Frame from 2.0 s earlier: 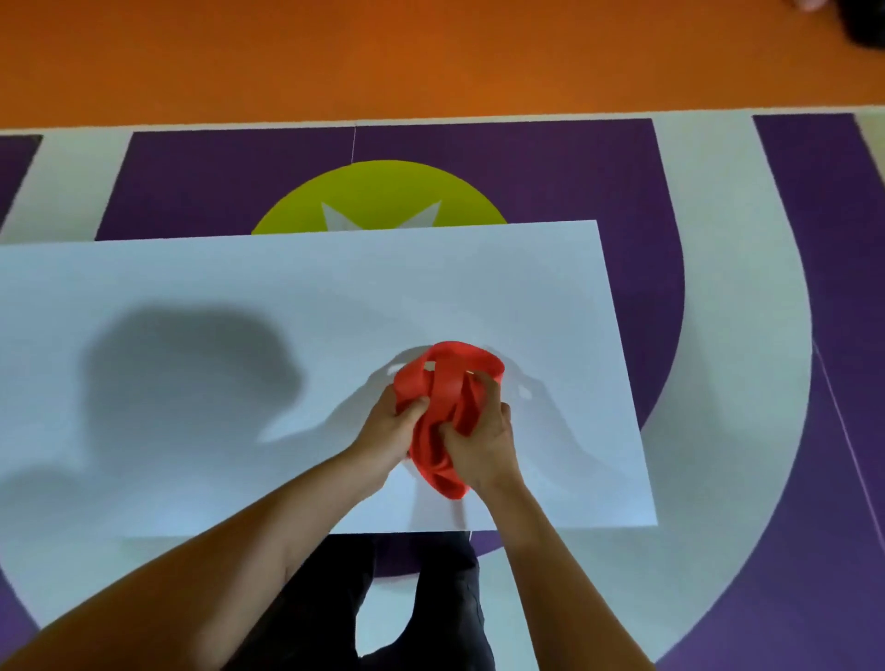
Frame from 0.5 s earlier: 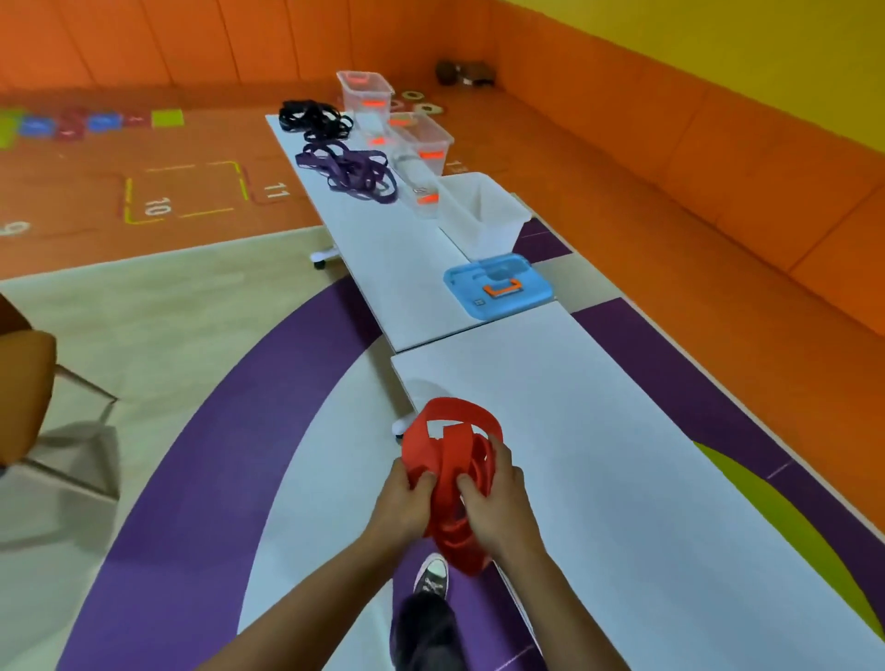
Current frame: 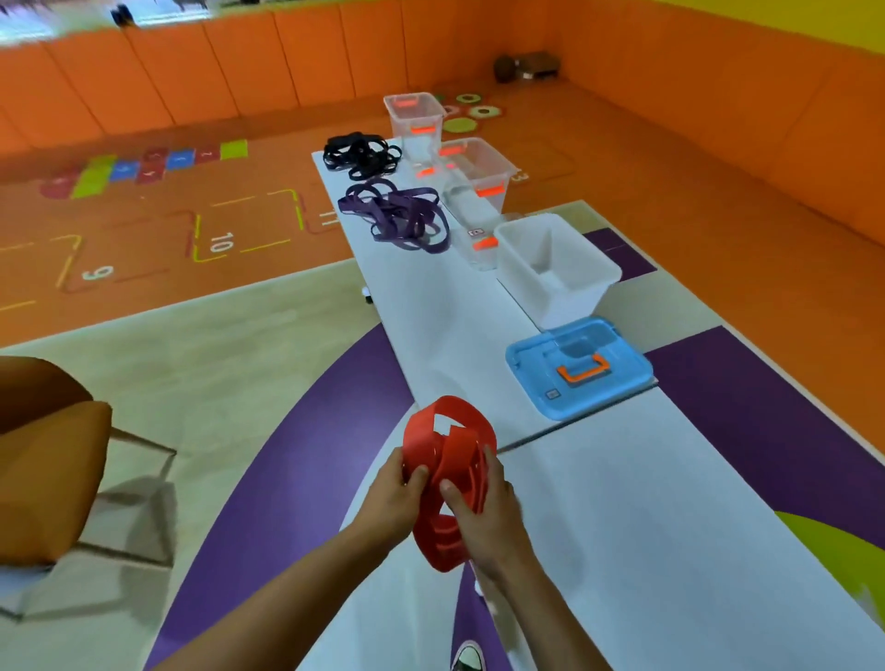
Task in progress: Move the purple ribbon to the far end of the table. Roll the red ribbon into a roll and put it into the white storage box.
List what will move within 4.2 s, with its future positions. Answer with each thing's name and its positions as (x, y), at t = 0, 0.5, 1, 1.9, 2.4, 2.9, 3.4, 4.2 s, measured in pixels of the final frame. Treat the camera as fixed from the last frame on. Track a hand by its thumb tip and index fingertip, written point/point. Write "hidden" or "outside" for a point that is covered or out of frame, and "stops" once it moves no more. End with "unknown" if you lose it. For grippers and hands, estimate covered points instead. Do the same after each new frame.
red ribbon: (451, 473) (447, 348) (450, 339) (423, 327) (391, 304) (393, 299) (463, 216) (442, 240)
left hand: (422, 462)/(423, 449) (429, 337)/(433, 334) (438, 326)/(446, 322) (419, 288)/(419, 287) (435, 223)/(441, 222) (440, 225)/(447, 223) (440, 193)/(442, 193) (452, 152)/(464, 150)
right hand: (443, 478)/(485, 441) (445, 341)/(483, 339) (459, 332)/(493, 343) (472, 377)/(499, 397) (482, 334)/(525, 373) (506, 331)/(538, 337) (620, 106)/(656, 110) (599, 163)/(627, 172)

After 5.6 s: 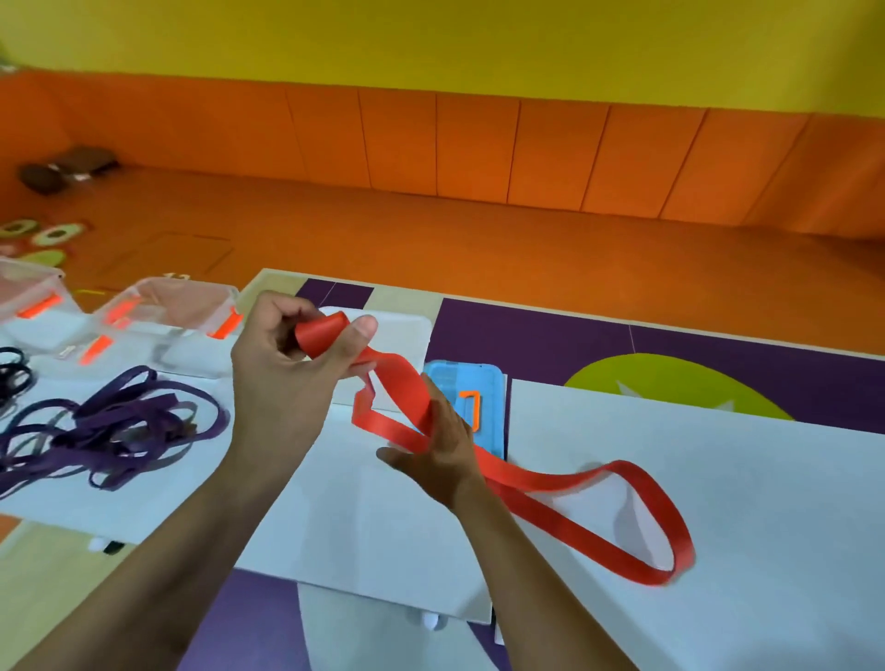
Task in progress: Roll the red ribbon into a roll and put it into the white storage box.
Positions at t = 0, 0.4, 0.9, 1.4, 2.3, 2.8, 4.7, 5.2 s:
red ribbon: (495, 470) (393, 391) (446, 384) (445, 420) (359, 502) (307, 500) (414, 494) (432, 480)
left hand: (368, 319)/(326, 316) (320, 282)/(307, 313) (263, 313)/(303, 355) (240, 351)/(271, 380) (214, 406)/(207, 405) (205, 400)/(189, 378) (259, 408)/(244, 399) (317, 425)/(302, 397)
right hand: (376, 448)/(422, 378) (399, 426)/(387, 418) (502, 411)/(489, 375) (588, 487)/(575, 444) (421, 535)/(431, 496) (319, 526)/(333, 505) (648, 497)/(658, 482) (518, 467)/(523, 451)

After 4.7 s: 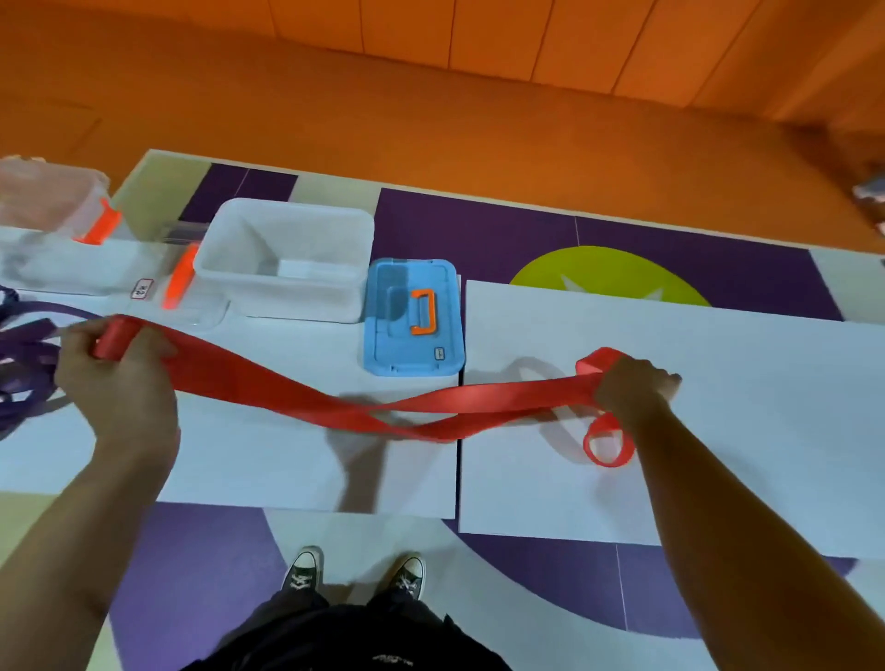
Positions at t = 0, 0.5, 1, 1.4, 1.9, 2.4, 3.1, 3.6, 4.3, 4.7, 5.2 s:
red ribbon: (373, 419) (392, 402) (228, 359) (200, 353) (131, 352) (90, 366) (80, 318) (46, 316) outside (30, 299) outside
left hand: (158, 341)/(133, 332) (245, 356)/(217, 324) (194, 341)/(168, 305) (134, 336)/(123, 303) (60, 327)/(33, 303) (15, 353)/outside (14, 337)/(21, 310) (17, 312)/(27, 318) (2, 337)/(22, 316) (11, 328)/(57, 307) (16, 325)/(23, 301)
right hand: (606, 394)/(615, 379) (481, 377)/(485, 359) (188, 391)/(217, 356) (225, 392)/(244, 327) (160, 383)/(185, 342) (108, 397)/(121, 337) (118, 338)/(106, 321) (51, 358)/(51, 270) (19, 328)/outside (9, 324)/(38, 256) (42, 336)/outside

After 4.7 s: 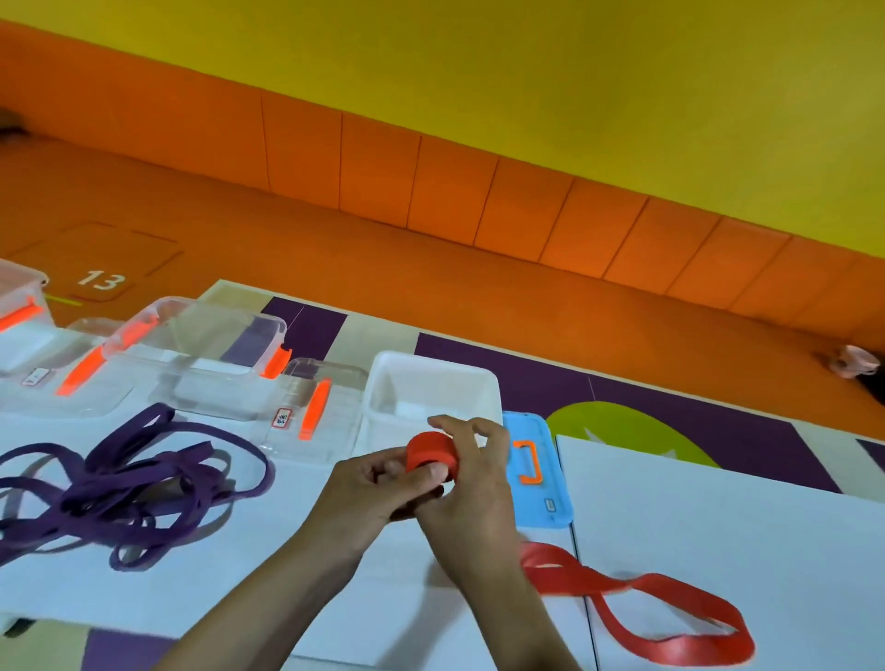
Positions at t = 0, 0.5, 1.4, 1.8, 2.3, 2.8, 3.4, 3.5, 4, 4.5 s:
red ribbon: (431, 452) (412, 450) (453, 422) (454, 423) (453, 455) (447, 443) (450, 459) (453, 453) (445, 433) (443, 454)
left hand: (455, 479)/(445, 459) (439, 475)/(437, 455) (444, 448)/(444, 407) (460, 452)/(444, 406) (427, 486)/(432, 439) (437, 461)/(446, 431) (438, 470)/(438, 435) (429, 453)/(435, 422) (427, 423)/(428, 401) (428, 459)/(431, 419)
right hand: (398, 469)/(426, 419) (411, 480)/(387, 394) (434, 448)/(451, 376) (449, 455)/(453, 408) (432, 485)/(437, 437) (437, 467)/(439, 434) (426, 493)/(435, 439) (434, 479)/(449, 418) (452, 443)/(452, 410) (429, 479)/(437, 449)

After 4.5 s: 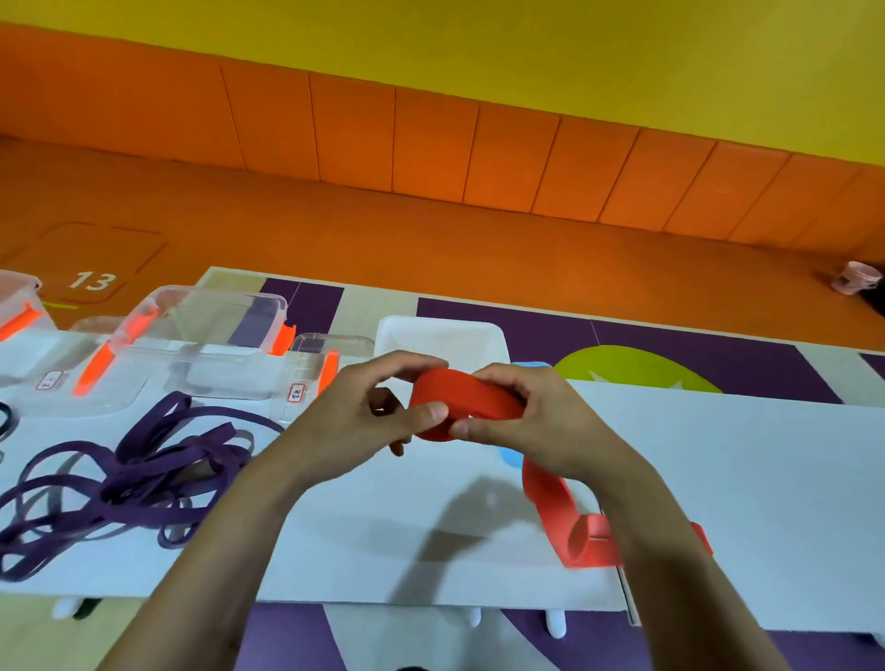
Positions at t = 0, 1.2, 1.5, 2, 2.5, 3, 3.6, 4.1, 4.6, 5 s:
red ribbon: (460, 401) (471, 396) (478, 387) (478, 410) (477, 399) (466, 424) (475, 412) (426, 380) (410, 367) (427, 370)
left hand: (447, 406)/(445, 369) (461, 401)/(458, 366) (456, 390)/(459, 364) (474, 420)/(471, 384) (464, 391)/(461, 377) (460, 420)/(457, 394) (458, 411)/(452, 396) (419, 359)/(410, 345) (406, 353)/(394, 341) (429, 354)/(414, 333)
right hand: (450, 426)/(454, 398) (467, 420)/(476, 389) (481, 414)/(480, 389) (466, 443)/(484, 410) (493, 419)/(488, 389) (477, 445)/(476, 408) (483, 436)/(485, 408) (487, 468)/(487, 457) (535, 459)/(538, 426) (504, 534)/(509, 515)

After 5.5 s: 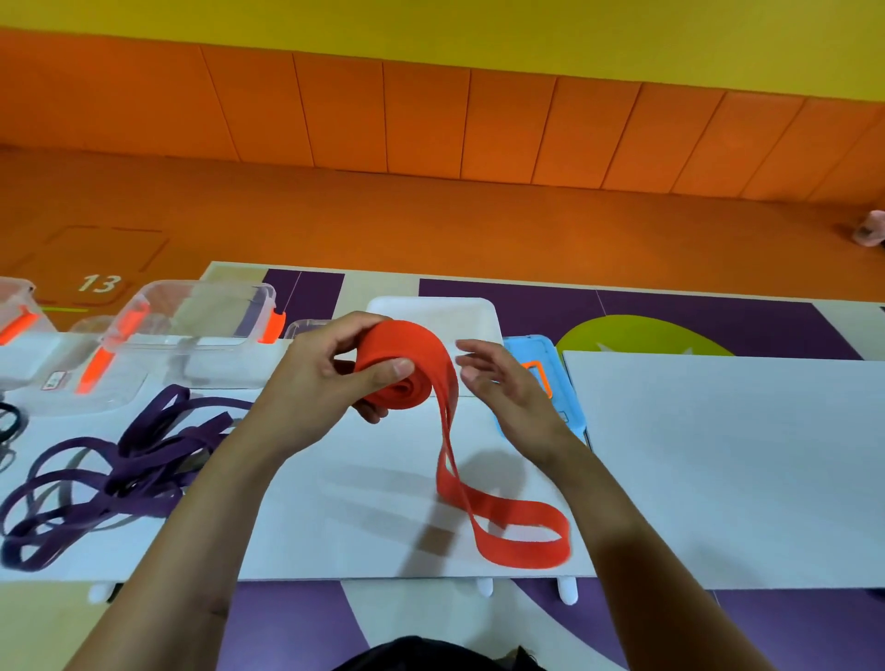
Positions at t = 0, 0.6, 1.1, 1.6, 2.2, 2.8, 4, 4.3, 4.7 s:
red ribbon: (407, 367) (392, 365) (401, 365) (401, 345) (428, 343) (415, 340) (438, 383) (438, 350) (433, 350)
left hand: (407, 363)/(400, 329) (387, 363)/(380, 329) (403, 347)/(395, 334) (382, 328)/(392, 321) (406, 342)/(411, 322) (394, 347)/(387, 320) (426, 369)/(418, 347) (401, 338)/(401, 325) (410, 353)/(397, 342)
right hand: (459, 371)/(454, 351) (450, 371)/(445, 375) (422, 379)/(425, 352) (419, 333)/(411, 337) (429, 339)/(441, 322) (415, 342)/(430, 333) (432, 376)/(455, 353) (446, 352)/(454, 343) (450, 326)/(441, 324)

